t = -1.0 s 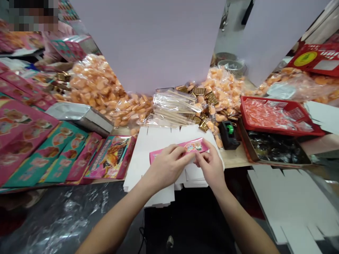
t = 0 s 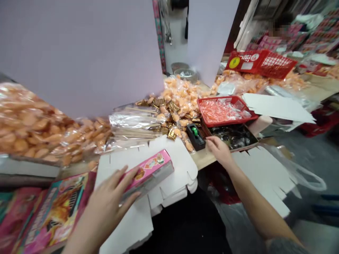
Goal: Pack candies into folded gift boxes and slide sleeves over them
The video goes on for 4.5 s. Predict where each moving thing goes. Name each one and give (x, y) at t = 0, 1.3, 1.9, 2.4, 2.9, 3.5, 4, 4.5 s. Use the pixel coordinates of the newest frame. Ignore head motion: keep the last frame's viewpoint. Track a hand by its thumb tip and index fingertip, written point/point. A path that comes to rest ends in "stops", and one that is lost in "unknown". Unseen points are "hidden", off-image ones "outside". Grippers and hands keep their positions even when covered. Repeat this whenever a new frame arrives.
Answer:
closed pink printed gift box: (142, 176) (152, 170) (143, 176) (149, 171) (131, 187) (40, 216) stops
white and pink folding box blank: (140, 162) (140, 162) (140, 162) (140, 162) (140, 162) (140, 162) (140, 162) (149, 177)
left hand: (139, 186)/(141, 166) (130, 190)/(136, 182) (125, 212)/(129, 197) (134, 188)/(129, 180) (103, 220)/(80, 214) (68, 249)/(46, 242) (111, 207)/(106, 193) (116, 207)/(115, 195)
right hand: (207, 139)/(208, 138) (184, 164)/(182, 161) (130, 192)/(141, 173) (138, 193)/(143, 177) (162, 192)/(159, 180) (168, 195)/(161, 185) unknown

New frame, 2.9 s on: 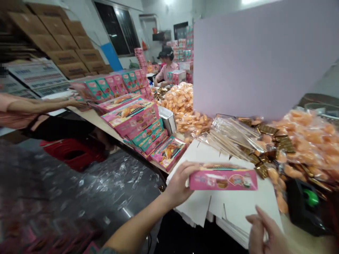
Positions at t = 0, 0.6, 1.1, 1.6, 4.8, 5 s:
closed pink printed gift box: (223, 177) (169, 142) stops
white and pink folding box blank: (222, 194) (222, 194) (222, 194) (220, 179) (234, 181) (240, 185)
left hand: (198, 177)/(198, 163) (167, 169)/(169, 158) (190, 171)/(194, 161) (188, 173)/(190, 165) (219, 163)/(216, 158) (217, 160)/(215, 157)
right hand: (244, 209)/(244, 196) (242, 217)/(251, 203) unknown

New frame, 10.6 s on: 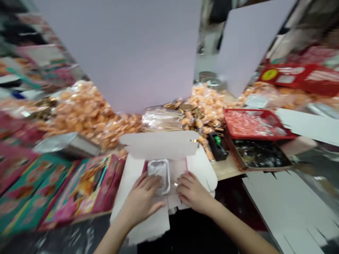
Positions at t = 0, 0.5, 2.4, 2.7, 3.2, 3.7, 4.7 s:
left hand: (164, 200)/(165, 182) (158, 192)/(162, 180) (159, 191)/(162, 178) (160, 190)/(162, 177) (160, 190)/(162, 178) (159, 190)/(162, 178) (161, 195)/(164, 179)

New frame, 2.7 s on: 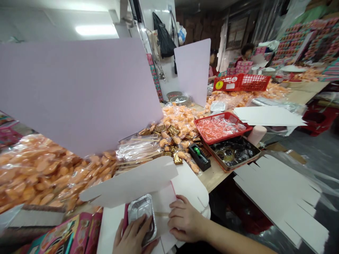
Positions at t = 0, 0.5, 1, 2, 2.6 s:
white and pink folding box blank: (151, 205) (152, 204) (151, 205) (155, 207) (160, 206)
left hand: (151, 237)/(151, 219) (151, 238)/(151, 219) (151, 238)/(151, 220) (154, 243)/(153, 220) (160, 247)/(153, 225)

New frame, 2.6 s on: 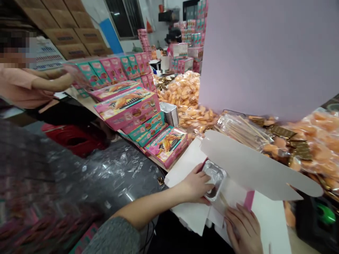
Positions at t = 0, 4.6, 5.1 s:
left hand: (211, 205)/(214, 187) (213, 210)/(219, 188) (215, 211)/(217, 193)

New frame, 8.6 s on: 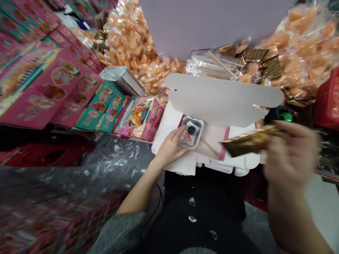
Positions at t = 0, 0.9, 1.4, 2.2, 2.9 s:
gold miniature grill rack: (249, 141) (188, 135) (188, 138) (191, 132) (189, 136)
wrapped orange candy: hidden hidden (285, 70) (214, 132) (213, 135)
left hand: (190, 150)/(186, 127) (193, 153)/(199, 130) (192, 151)/(199, 130) (195, 160)/(197, 139) unknown
right hand: (267, 139)/(273, 122) (283, 73)/(280, 73) (283, 63)/(294, 63) (218, 145)/(212, 146) (233, 143)/(228, 133)

